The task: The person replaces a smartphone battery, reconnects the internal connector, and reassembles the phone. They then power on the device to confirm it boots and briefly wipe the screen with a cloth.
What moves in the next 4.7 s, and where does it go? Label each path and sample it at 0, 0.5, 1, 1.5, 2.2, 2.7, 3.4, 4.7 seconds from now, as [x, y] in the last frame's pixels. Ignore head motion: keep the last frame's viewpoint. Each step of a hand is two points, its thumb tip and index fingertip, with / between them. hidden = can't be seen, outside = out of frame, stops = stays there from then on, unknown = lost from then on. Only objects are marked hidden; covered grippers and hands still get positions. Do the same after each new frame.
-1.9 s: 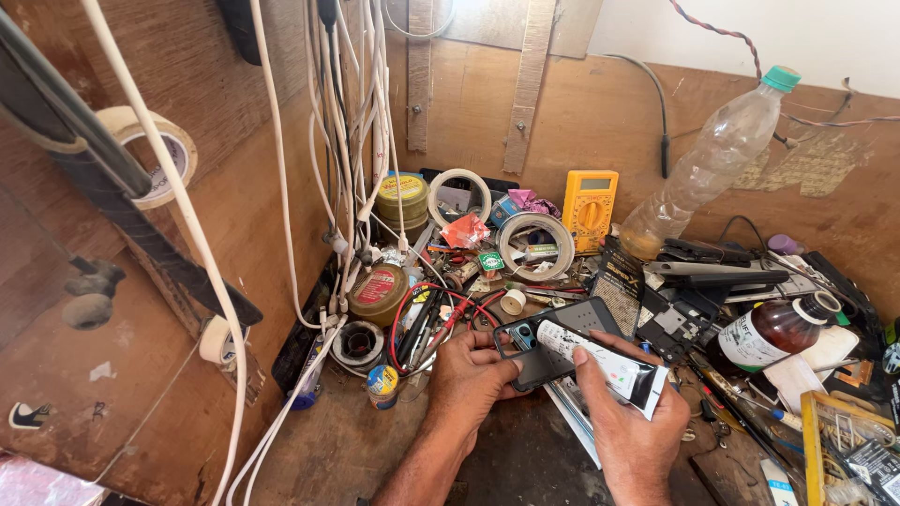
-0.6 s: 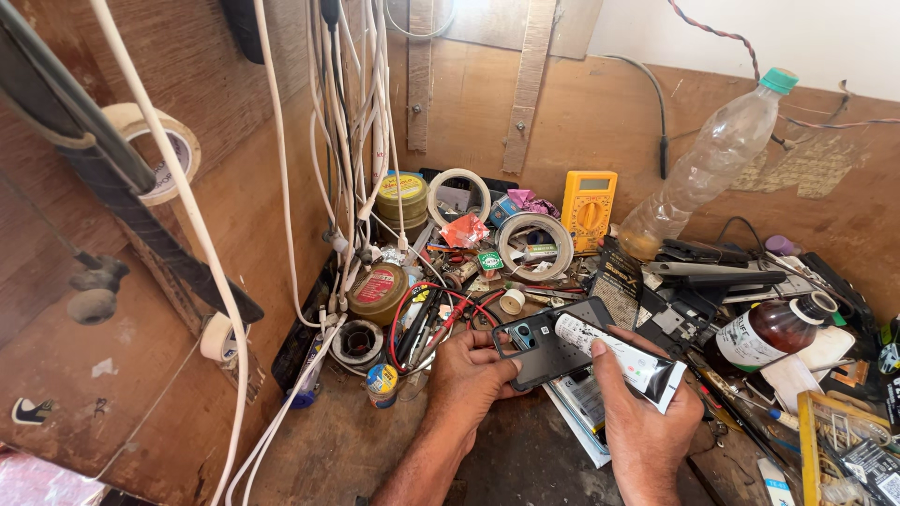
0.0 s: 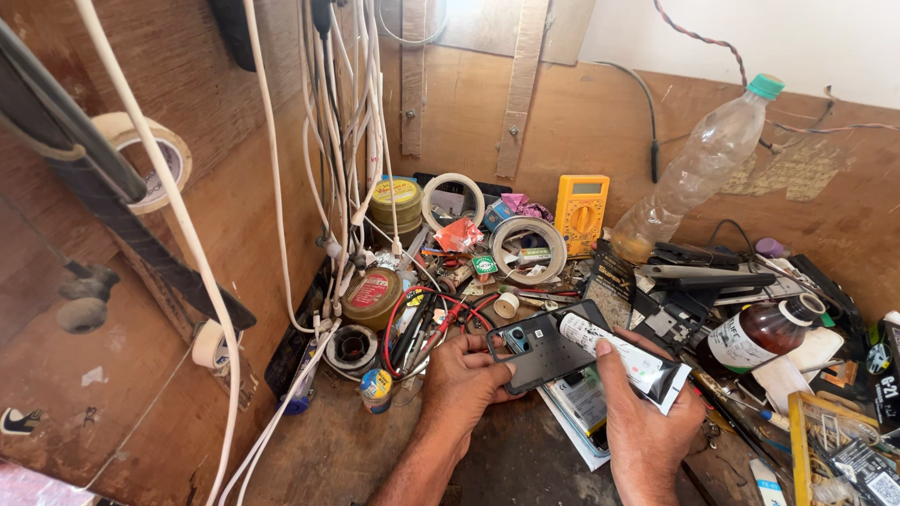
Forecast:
dark gray phone back cover: [548, 347] [552, 344] [551, 336] stops
black and white glue tube with yellow label: [623, 358] [702, 370] [805, 425] [788, 472] [690, 494] [527, 361] [496, 374] [525, 395]
left hand: [511, 368]/[504, 346] [507, 363]/[498, 344] [502, 358]/[493, 335] [495, 348]/[486, 330] outside/[666, 447] [555, 374]/[508, 341] [524, 396]/[489, 360] [579, 429]/[519, 399]
right hand: [606, 347]/[618, 334] [691, 357]/[709, 346] [822, 417]/[793, 410] [837, 478]/[790, 448] [731, 495]/[671, 478] [750, 431]/[750, 424] [686, 394]/[694, 393] [628, 374]/[617, 358]

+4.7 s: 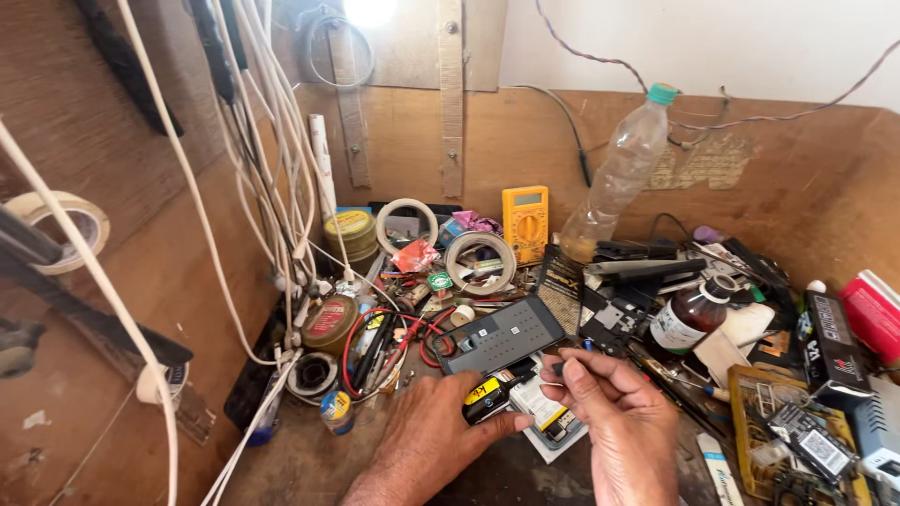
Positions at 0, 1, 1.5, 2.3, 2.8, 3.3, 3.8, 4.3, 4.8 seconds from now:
black and white glue tube with yellow label: [481, 399] [476, 407] [476, 406] [473, 410] [477, 410] [466, 403] [335, 399] [335, 478] [411, 424]
tiny black phone part: [557, 368] [534, 373] [530, 375] [528, 377] [528, 380] [552, 377] [551, 393] [536, 405] [531, 399]
left hand: [530, 425]/[478, 405] [524, 430]/[478, 411] [520, 429]/[477, 413] [517, 434]/[475, 414] [516, 432]/[473, 416] [502, 421]/[452, 406] [404, 408]/[404, 401] [393, 451]/[373, 464] [451, 438]/[437, 412]
right hand: [575, 367]/[566, 354] [548, 369]/[540, 358] [545, 371]/[538, 360] [543, 374]/[535, 361] [542, 379]/[534, 366] [565, 377]/[561, 365] [564, 396]/[566, 384] [550, 406]/[552, 391] [544, 401]/[543, 383]

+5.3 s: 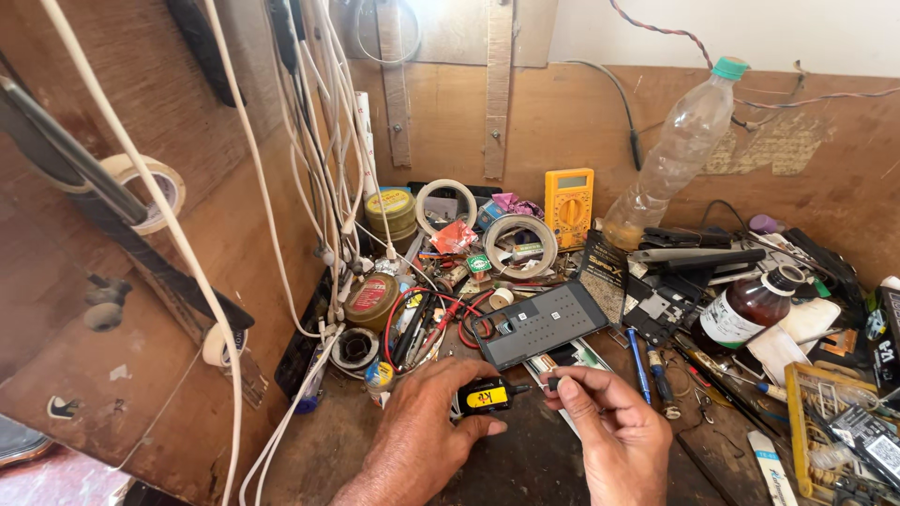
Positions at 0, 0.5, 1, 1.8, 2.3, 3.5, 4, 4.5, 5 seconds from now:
black and white glue tube with yellow label: [470, 401] [472, 404] [473, 405] [473, 406] [479, 410] [509, 438] [523, 449] [520, 450] [495, 446]
tiny black phone part: [553, 382] [552, 388] [550, 391] [552, 390] [530, 395] [545, 427] hidden hidden hidden
left hand: [500, 431]/[490, 375] [501, 435]/[495, 379] [503, 435]/[497, 381] [504, 437]/[498, 380] [509, 438]/[503, 384] [525, 472]/[512, 417] [529, 485]/[497, 438] [527, 481]/[493, 437] [522, 484]/[492, 445]
right hand: [568, 382]/[558, 371] [564, 387]/[557, 376] [562, 392]/[556, 378] [564, 392]/[559, 380] [538, 401]/[540, 387] [555, 421]/[550, 442] [558, 425]/[551, 455] [556, 423]/[549, 435] [549, 439]/[552, 425]

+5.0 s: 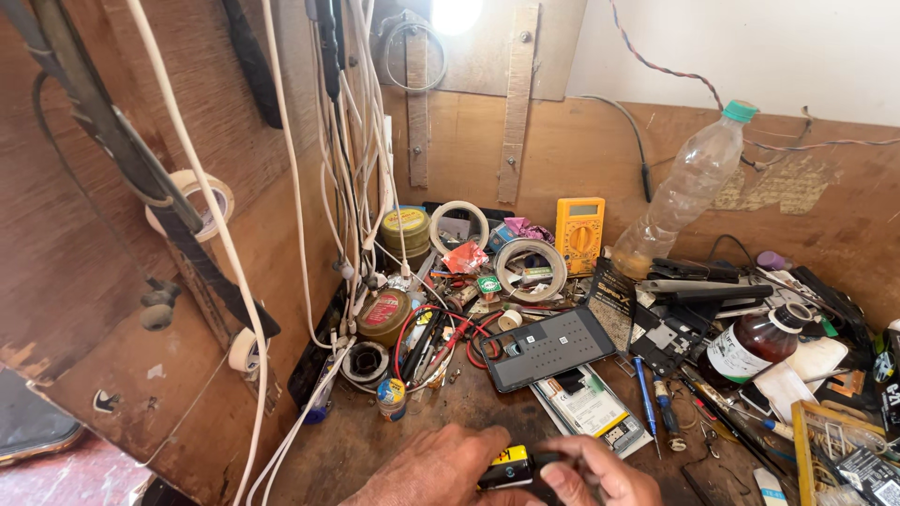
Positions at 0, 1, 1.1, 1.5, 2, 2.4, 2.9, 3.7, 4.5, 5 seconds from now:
black and white glue tube with yellow label: [499, 468] [503, 453] [508, 456] [506, 458] [497, 456] [480, 397] [534, 433] [583, 337] [572, 350] [634, 409]
tiny black phone part: hidden hidden [546, 451] [545, 450] [574, 448] hidden hidden hidden hidden hidden
left hand: outside/[496, 467] [523, 487]/[488, 454] [524, 487]/[490, 454] [529, 492]/[495, 458] [522, 492]/[486, 456] [518, 396]/[498, 389] [501, 357]/[533, 386] [500, 372]/[501, 380] [505, 376]/[498, 379] [525, 415]/[507, 380]
right hand: [552, 465]/[555, 451] [569, 435]/[567, 442] [557, 436]/[561, 452] [558, 447]/[559, 443] [586, 454]/[586, 434] [621, 451]/[629, 425] [551, 465]/[541, 424] [600, 342]/[597, 334] [585, 357]/[590, 338] [633, 414]/[631, 414]

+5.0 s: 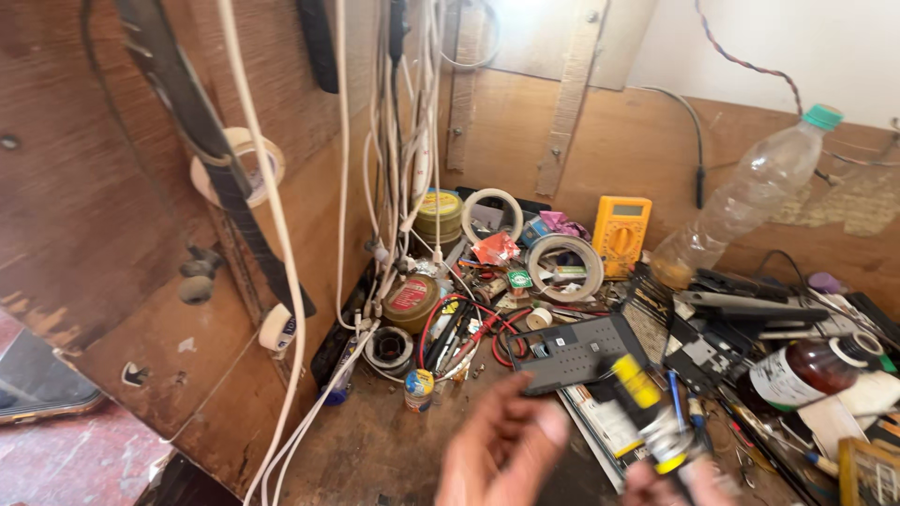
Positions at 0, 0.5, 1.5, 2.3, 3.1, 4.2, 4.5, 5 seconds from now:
black and white glue tube with yellow label: [654, 422] [552, 450] [531, 462] [508, 448] [507, 450] [528, 393] [532, 390] [532, 386]
tiny black phone part: hidden hidden [671, 462] [593, 439] [590, 443] [598, 387] [604, 385] [593, 381]
left hand: [551, 420]/[533, 381] [575, 476]/[554, 414] [563, 502]/[547, 435] [533, 491]/[533, 422] [533, 490]/[529, 424] [544, 427]/[549, 374] [555, 426]/[553, 370] [566, 416]/[544, 362]

